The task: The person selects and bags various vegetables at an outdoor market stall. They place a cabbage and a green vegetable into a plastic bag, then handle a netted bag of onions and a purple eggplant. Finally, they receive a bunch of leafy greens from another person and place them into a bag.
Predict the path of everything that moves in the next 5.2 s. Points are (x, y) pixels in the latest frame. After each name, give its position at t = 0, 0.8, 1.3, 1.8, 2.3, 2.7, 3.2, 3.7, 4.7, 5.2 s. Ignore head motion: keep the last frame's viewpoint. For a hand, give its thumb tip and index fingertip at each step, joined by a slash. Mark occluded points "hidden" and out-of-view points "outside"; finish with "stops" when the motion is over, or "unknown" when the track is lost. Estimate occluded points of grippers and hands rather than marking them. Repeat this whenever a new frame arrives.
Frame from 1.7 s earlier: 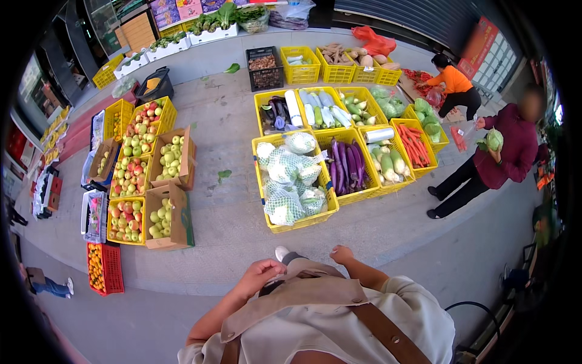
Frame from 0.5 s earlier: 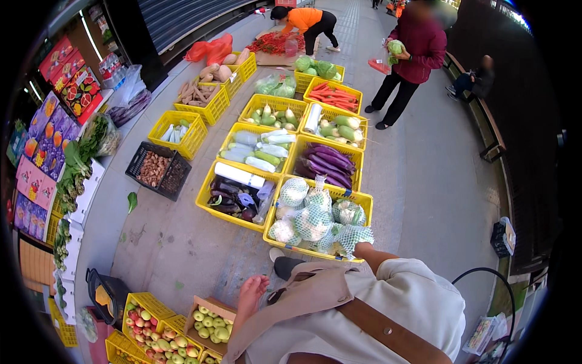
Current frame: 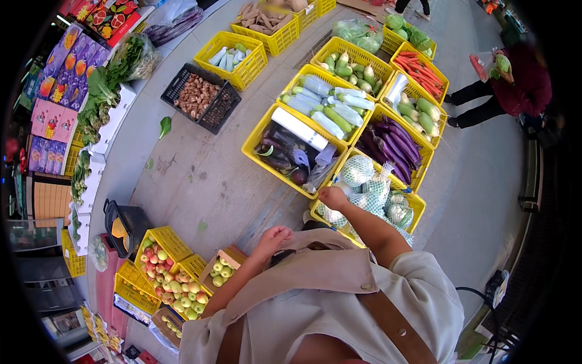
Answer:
clear plastic bag: hidden hidden (283, 129) (282, 130) (287, 115) (412, 210) (384, 206) (366, 279) (458, 287) (459, 286)
left hand: (286, 230)/(291, 232) (259, 189)/(257, 192) (252, 198)/(250, 199) (253, 195)/(251, 193) (250, 179)/(250, 181) (243, 160)/(243, 163) (346, 210)/(357, 209) (378, 306)/(378, 303) (449, 296)/(448, 292) (459, 283)/(459, 282)
right hand: (321, 197)/(322, 194) (289, 136)/(294, 129) (277, 144)/(285, 133) (288, 135)/(290, 137) (268, 132)/(277, 136) (423, 275)/(419, 280) (396, 258)/(388, 260) (379, 315)/(377, 312) (460, 295)/(458, 296) (464, 289)/(461, 292)

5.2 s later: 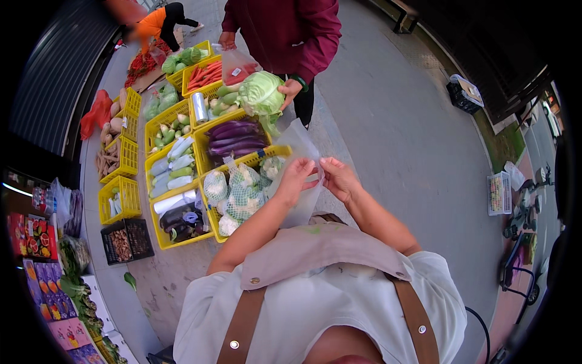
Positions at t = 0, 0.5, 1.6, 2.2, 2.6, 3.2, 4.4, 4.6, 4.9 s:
clear plastic bag: (298, 168) (321, 175) (294, 180) (266, 147) (258, 125) (273, 148) (306, 168) (271, 167) (271, 173)
green cabbage: (262, 94) (262, 94) (262, 94) (262, 94) (262, 94) (262, 94) (267, 158) (299, 181) (276, 149)
left hand: (309, 163)/(311, 162) (316, 197)/(311, 185) (264, 199)/(262, 189) (218, 131)/(229, 125) (219, 79)/(230, 76) (237, 120)/(248, 93) (235, 169)/(240, 160) (204, 140)/(211, 133) (207, 146)/(220, 140)
right hand: (323, 159)/(325, 164) (359, 144)/(357, 148) (339, 159)/(333, 161) (320, 130)/(312, 127) (333, 113)/(323, 112) (345, 143)/(340, 122) (366, 185)/(357, 180) (376, 180)/(372, 173) (377, 187)/(371, 180)

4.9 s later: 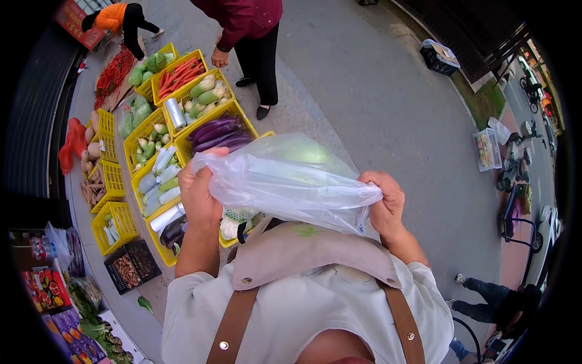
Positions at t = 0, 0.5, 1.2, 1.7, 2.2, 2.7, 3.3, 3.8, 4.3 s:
clear plastic bag: (293, 184) (300, 208) (275, 193) (274, 185) (290, 149) (329, 126) (342, 124) (317, 122) (308, 123)
green cabbage: (305, 162) (278, 198) (245, 196) (228, 194) (257, 150) (335, 109) (330, 121) (319, 110) (314, 109)
left hand: (208, 165)/(221, 155) (237, 211)/(245, 203) (223, 180)/(240, 182) (225, 193)/(235, 191) (216, 171)/(228, 162) (289, 151)/(302, 142) (312, 145)/(327, 148) (286, 146)/(298, 142) (274, 152)/(286, 146)
right hand: (393, 174)/(388, 168) (365, 168)/(357, 168) (329, 165)/(320, 159) (344, 148)/(327, 147) (358, 108)/(349, 111) (354, 86)/(345, 90) (370, 95)/(362, 100) (340, 98)/(336, 105) (334, 92)/(330, 99)

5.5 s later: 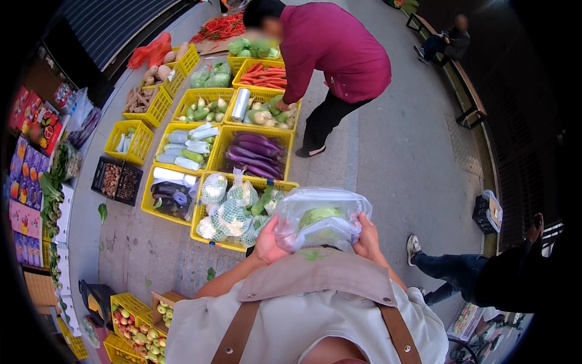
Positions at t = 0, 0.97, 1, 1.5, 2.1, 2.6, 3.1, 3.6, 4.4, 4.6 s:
clear plastic bag: (320, 218) (319, 218) (320, 217) (315, 214) (316, 217) (314, 216) (316, 218) (312, 217) (316, 162) (313, 153)
green cabbage: (322, 221) (324, 221) (324, 219) (321, 222) (319, 219) (317, 219) (320, 221) (316, 220) (316, 163) (320, 163)
left hand: (277, 216)/(288, 221) (277, 215)/(289, 219) (276, 214)/(289, 218) (271, 211)/(279, 217) (273, 216)/(281, 221) (273, 215)/(281, 221) (274, 216)/(283, 222) (267, 213)/(278, 214) (267, 148)/(277, 137) (277, 143)/(286, 134)
right hand: (362, 214)/(355, 215) (361, 213)/(353, 216) (360, 213)/(352, 216) (352, 212)/(344, 213) (354, 213)/(346, 215) (354, 211)/(346, 213) (356, 212)/(348, 216) (355, 210)/(347, 211) (359, 147)/(347, 149) (362, 136)/(350, 137)

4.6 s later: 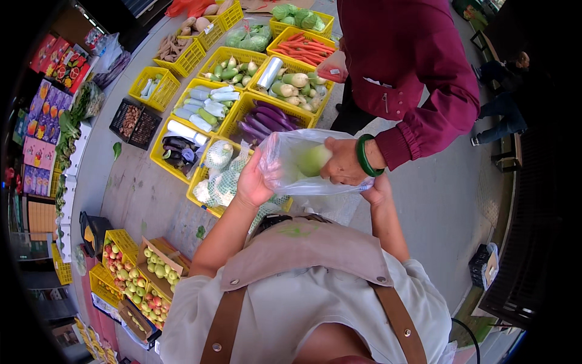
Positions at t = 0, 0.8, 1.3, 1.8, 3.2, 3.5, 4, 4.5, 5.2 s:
clear plastic bag: (305, 164) (323, 182) (325, 187) (326, 182) (314, 155) (316, 150) (321, 148) (318, 139) (316, 138)
green cabbage: (309, 178) (325, 185) (328, 187) (334, 182) (317, 165) (318, 162) hidden hidden hidden
green and white radish: (314, 160) (304, 171) (316, 162) (331, 147) (296, 133) (294, 122) (293, 99) (288, 80) (279, 41)
left hand: (261, 148)/(276, 137) (262, 171)/(279, 162) (273, 170)/(284, 164) (278, 175)/(289, 168) (272, 143)/(285, 138) (274, 134)/(288, 129) (276, 118)/(289, 110) (278, 115)/(293, 111) (278, 117)/(298, 120)
right hand: (372, 157)/(359, 153) (386, 172)/(377, 170) (376, 179)/(367, 178) (371, 164)/(362, 166) (355, 154)/(345, 154) (366, 148)/(356, 146) (379, 138)/(367, 135) (393, 137)/(388, 132) (415, 132)/(420, 126)

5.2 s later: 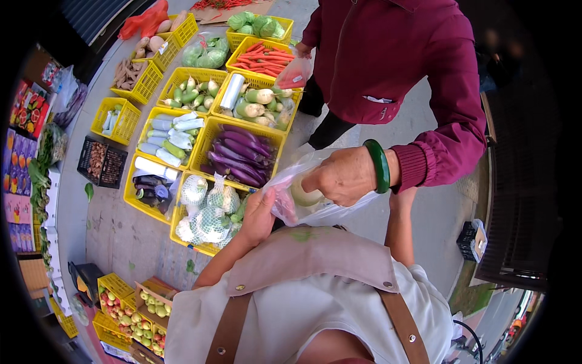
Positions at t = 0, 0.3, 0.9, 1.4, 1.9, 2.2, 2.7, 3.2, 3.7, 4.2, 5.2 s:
clear plastic bag: (305, 193) (309, 182) (319, 192) (328, 185) (314, 191) (324, 167) (351, 175) (344, 190) (354, 172) (379, 166) (368, 156)
green cabbage: hidden (317, 185) (330, 195) (332, 194) (334, 194) (335, 194) (355, 195) hidden hidden hidden hidden
green and white radish: (288, 183) (289, 184) (294, 189) (298, 183) (303, 179) (311, 189) hidden hidden hidden hidden hidden
green and white radish: (306, 189) (306, 189) (306, 189) (330, 180) (346, 186) (356, 170) hidden hidden hidden hidden hidden
left hand: (264, 183)/(284, 180) (237, 165)/(259, 154) (245, 167)/(268, 161) (266, 166)/(277, 172) (278, 133)/(285, 139) (308, 123)/(313, 130) (361, 164)/(360, 130) (396, 151)/(404, 141) (389, 161)/(392, 134) (427, 151)/(430, 143) (413, 140)/(414, 128)
right hand: (404, 165)/(407, 155) (397, 167)/(405, 156) (395, 190)/(389, 179) (409, 187)/(408, 179) (363, 222)/(364, 206) (362, 189)/(364, 182) (381, 154)/(378, 153) (376, 156)/(376, 141) (385, 144)/(385, 135) (428, 157)/(458, 141) (420, 190)/(424, 163)

